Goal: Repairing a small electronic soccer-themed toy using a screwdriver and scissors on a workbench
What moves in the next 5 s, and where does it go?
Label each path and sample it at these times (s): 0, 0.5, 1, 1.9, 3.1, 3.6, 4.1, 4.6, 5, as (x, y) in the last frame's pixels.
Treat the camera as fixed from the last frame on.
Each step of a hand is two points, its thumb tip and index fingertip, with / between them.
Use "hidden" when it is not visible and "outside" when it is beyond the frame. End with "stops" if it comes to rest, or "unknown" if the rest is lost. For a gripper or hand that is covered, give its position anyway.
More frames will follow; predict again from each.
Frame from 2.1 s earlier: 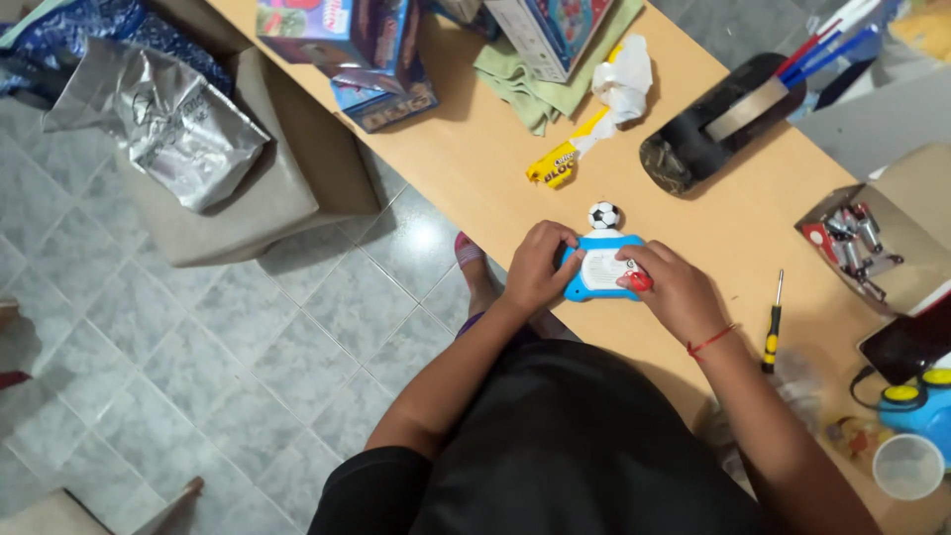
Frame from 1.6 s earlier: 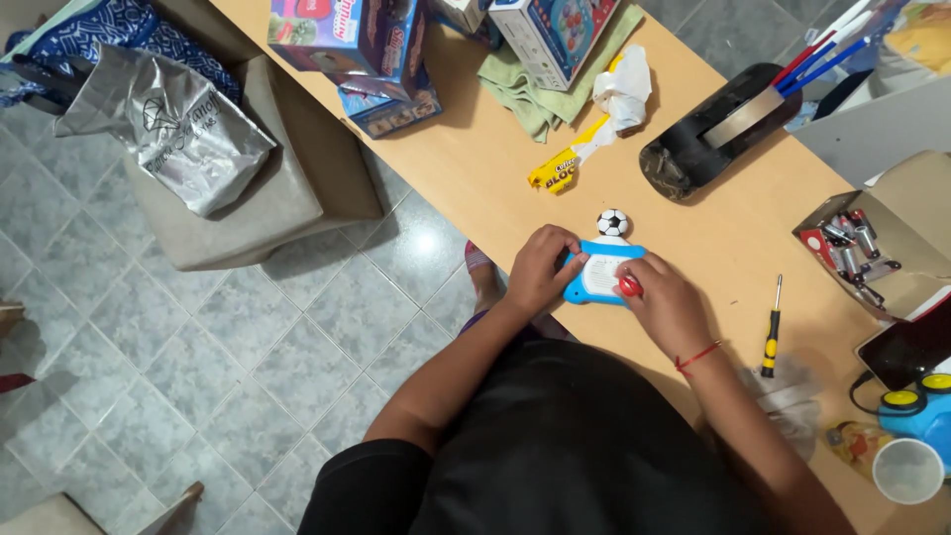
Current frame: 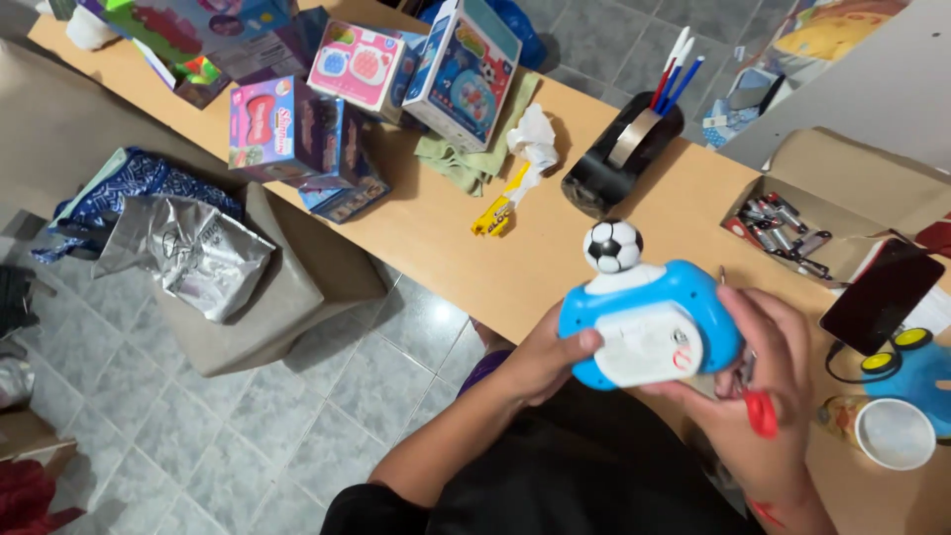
blue soccer-ball electronic toy: (642, 321) (682, 383) (671, 361) (639, 375) (632, 351) (642, 352) (638, 348) (641, 352) (646, 357)
red-handled scissors: (758, 407) (810, 483) (816, 441) (688, 491) (746, 445) (726, 462) (702, 430) (747, 461) (728, 478)
white battery cover: (640, 343) (684, 434) (675, 400) (655, 416) (652, 386) (660, 391) (656, 392) (659, 388) (669, 401)
left hand: (594, 338)/(626, 286) (629, 427)/(668, 352) (626, 397)/(641, 336) (613, 401)/(621, 366) (605, 377)/(611, 353) (618, 387)/(621, 348) (624, 383)/(624, 346) (613, 380)/(621, 351) (622, 400)/(622, 360)
right hand: (645, 379)/(726, 290) (791, 377)/(797, 353) (733, 426)/(808, 364) (682, 445)/(668, 432) (777, 437)/(736, 385) (702, 409)/(684, 406) (673, 391)/(667, 379) (711, 434)/(697, 411) (708, 429)/(683, 418)

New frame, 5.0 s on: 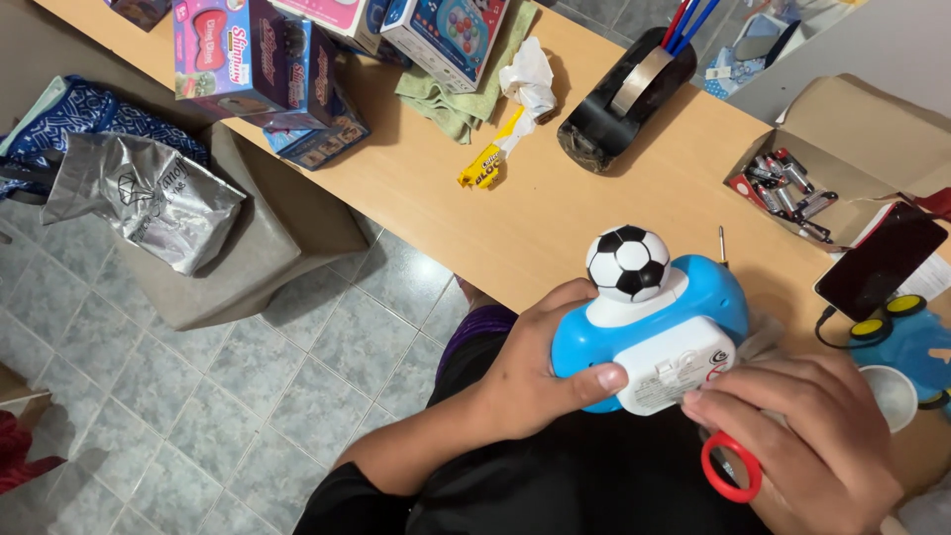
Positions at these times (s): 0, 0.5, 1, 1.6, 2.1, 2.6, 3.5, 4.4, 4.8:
blue soccer-ball electronic toy: (648, 325) (647, 323) (628, 305) (604, 273) (598, 265) (614, 276) (640, 295) (645, 304) (639, 306)
red-handled scissors: (734, 461) (734, 433) (727, 391) (675, 384) (743, 395) (740, 393) (748, 416) (691, 381) (669, 329)
white battery cover: (669, 373) (673, 373) (666, 347) (635, 318) (612, 296) (621, 303) (661, 328) (675, 352) (649, 356)
left hand: (621, 373)/(619, 327) (629, 389)/(624, 329) (629, 375)/(609, 294) (613, 351)/(556, 262) (558, 315)/(587, 249) (560, 316)/(598, 259) (610, 335)/(613, 283) (644, 359)/(632, 306) (637, 341)/(630, 309)
right hand: (715, 407)/(687, 394) (682, 374)/(686, 377) (669, 371)/(683, 370) (645, 345)/(647, 358) (717, 367)/(726, 365) (695, 319)/(696, 335) (708, 333)/(714, 351) (703, 341)/(728, 342) (650, 360)/(695, 319)

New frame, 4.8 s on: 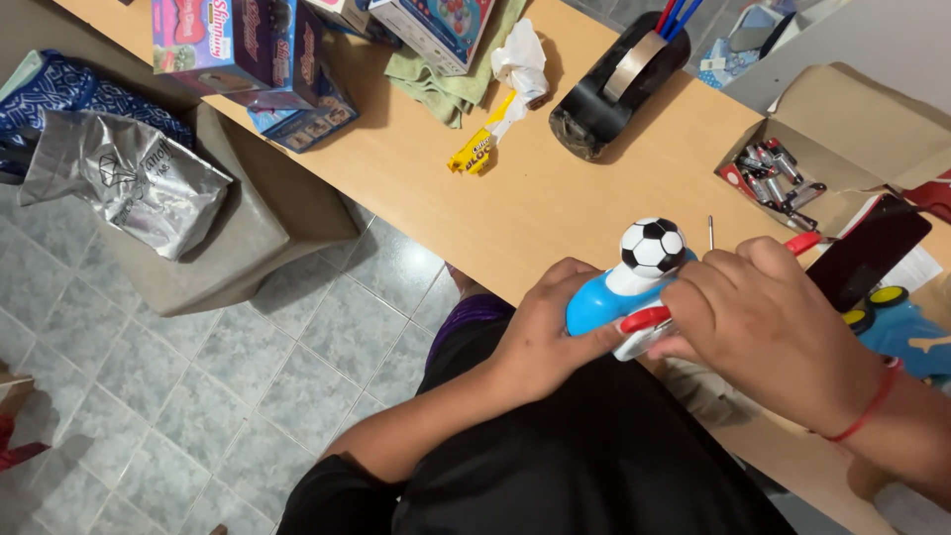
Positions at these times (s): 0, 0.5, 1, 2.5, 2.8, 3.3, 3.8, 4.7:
blue soccer-ball electronic toy: (630, 291) (613, 313) (603, 336) (615, 346) (615, 347) (601, 337) (577, 287) (524, 280)
red-handled scissors: (660, 315) (639, 326) (625, 342) (627, 369) (627, 373) (659, 382) (626, 306) (621, 283)
white battery cover: (639, 342) (626, 353) (608, 370) (610, 382) (609, 385) (607, 366) (603, 311) (606, 265)
left hand: (628, 326)/(622, 295) (615, 331)/(591, 325) (604, 348)/(584, 334) (610, 369)/(588, 357) (607, 373)/(590, 360) (588, 336)/(577, 335) (578, 295)/(564, 290) (515, 268)/(514, 264)
right hand: (640, 346)/(686, 305) (616, 362)/(662, 318) (615, 366)/(637, 330) (617, 386)/(658, 368) (617, 388)/(657, 367) (634, 405)/(658, 393) (586, 323)/(617, 295) (602, 303)/(620, 272)

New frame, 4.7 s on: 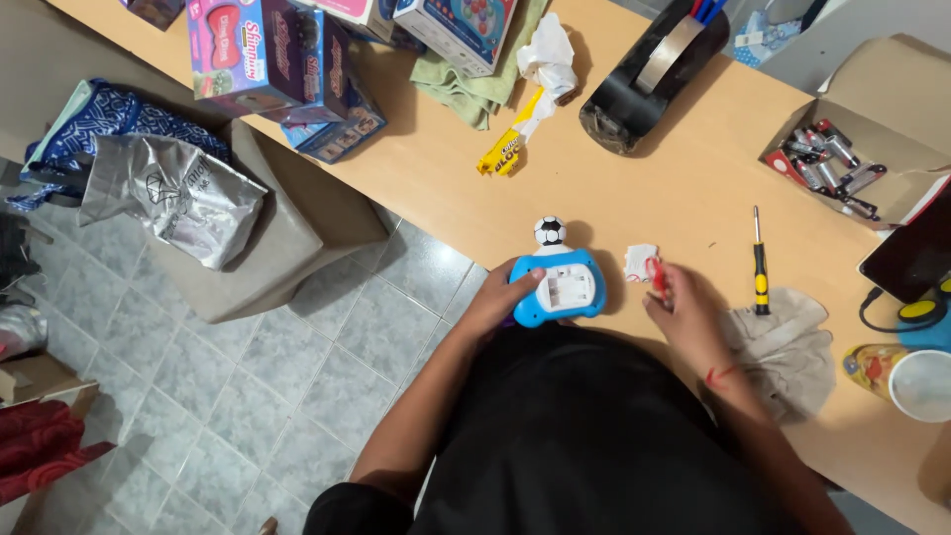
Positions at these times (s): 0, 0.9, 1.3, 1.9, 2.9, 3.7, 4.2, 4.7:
blue soccer-ball electronic toy: (557, 282) (558, 258) stops
red-handled scissors: (657, 279) (689, 304) stops
white battery cover: (640, 263) (660, 272) stops
small white plastic fragment: hidden (556, 350) (590, 367) (602, 366) (636, 342) hidden hidden hidden
left hand: (548, 273)/(546, 267) (569, 360)/(560, 355) (598, 386)/(595, 371) (608, 382)/(614, 366) (615, 361)/(640, 309) (664, 299)/(688, 275) (751, 260)/(726, 217) (696, 238)/(713, 222)
right hand: (639, 302)/(656, 269) (671, 319)/(699, 286) (595, 370)/(593, 361) (617, 372)/(618, 361) (632, 347)/(640, 335) (687, 297)/(685, 299) (685, 286)/(689, 277) (713, 279)/(701, 273)

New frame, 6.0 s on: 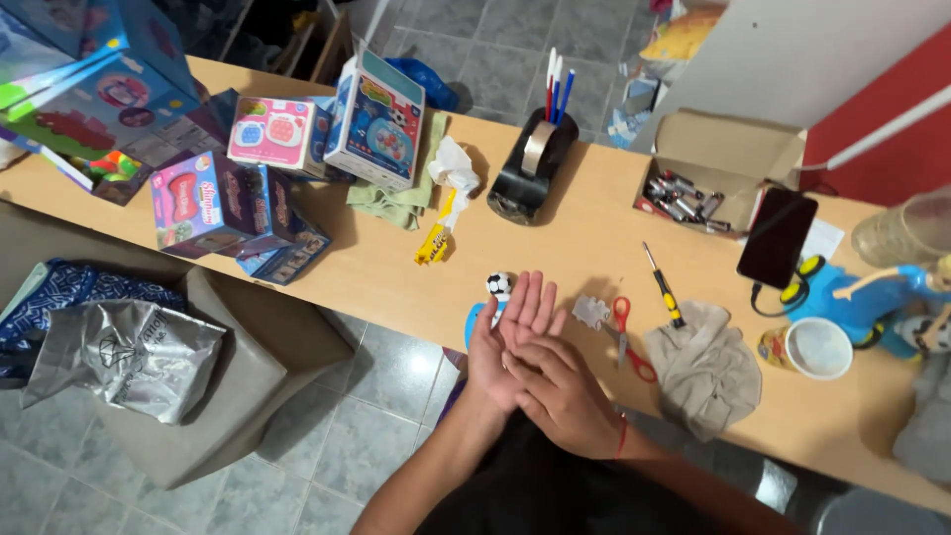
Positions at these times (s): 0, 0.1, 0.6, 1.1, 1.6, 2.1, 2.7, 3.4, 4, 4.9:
white battery cover: (590, 311) (590, 311) (590, 311) (590, 311) (577, 300) (563, 289) (479, 254) (443, 237) stops
left hand: (495, 300)/(530, 275) (505, 301)/(545, 282) (527, 281)/(543, 265) (517, 280)/(547, 277) (460, 251)/(488, 250) (440, 257)/(463, 252) (461, 252)/(457, 268) (433, 237)/(431, 256) (437, 243)/(434, 258) (443, 250)/(451, 259)
right hand: (516, 390)/(502, 356) (513, 413)/(498, 346) (518, 350)/(502, 341) (470, 316)/(466, 301) (562, 291)/(574, 269) (568, 282)/(572, 292) (493, 245)/(498, 245) (449, 226)/(455, 225) (448, 229)/(450, 229) (445, 254)/(454, 250)

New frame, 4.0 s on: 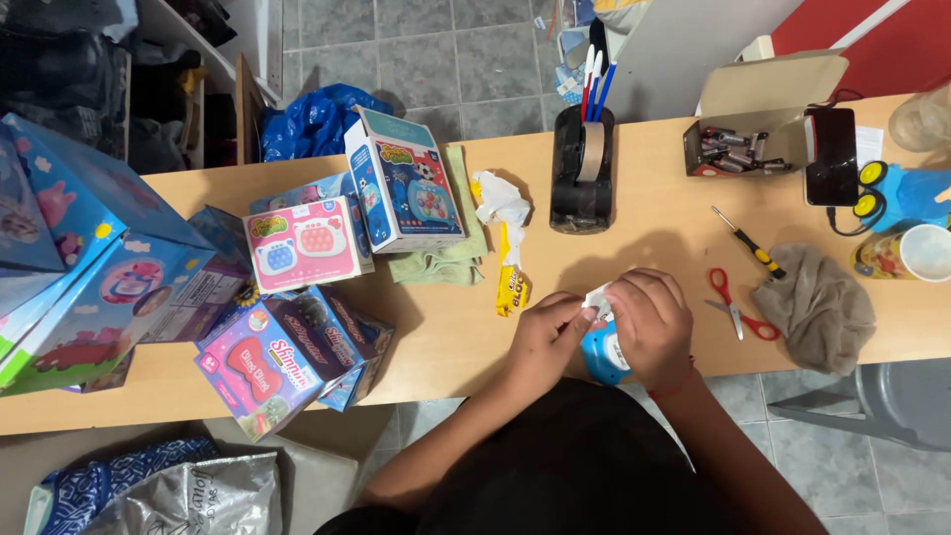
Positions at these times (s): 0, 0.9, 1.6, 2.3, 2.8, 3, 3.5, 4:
white battery cover: (597, 300) (593, 298) (667, 304) (785, 289) (717, 292) (706, 266) (649, 213) (671, 216)
small white plastic fragment: hidden hidden hidden hidden (779, 328) (774, 341) (791, 344) (742, 323)
left hand: (592, 308)/(594, 324) (580, 306)/(589, 311) (652, 319)/(656, 321) (766, 294)/(771, 318) (714, 296)/(697, 293) (706, 277)/(689, 258) (648, 231)/(627, 207) (732, 270)/(754, 268)
right hand: (608, 290)/(607, 289) (607, 316)/(617, 309) (672, 292)/(679, 287) (768, 346)/(764, 340) (797, 335)/(814, 331) (795, 345)/(815, 344) (823, 327)/(814, 324) (773, 328)/(768, 301)

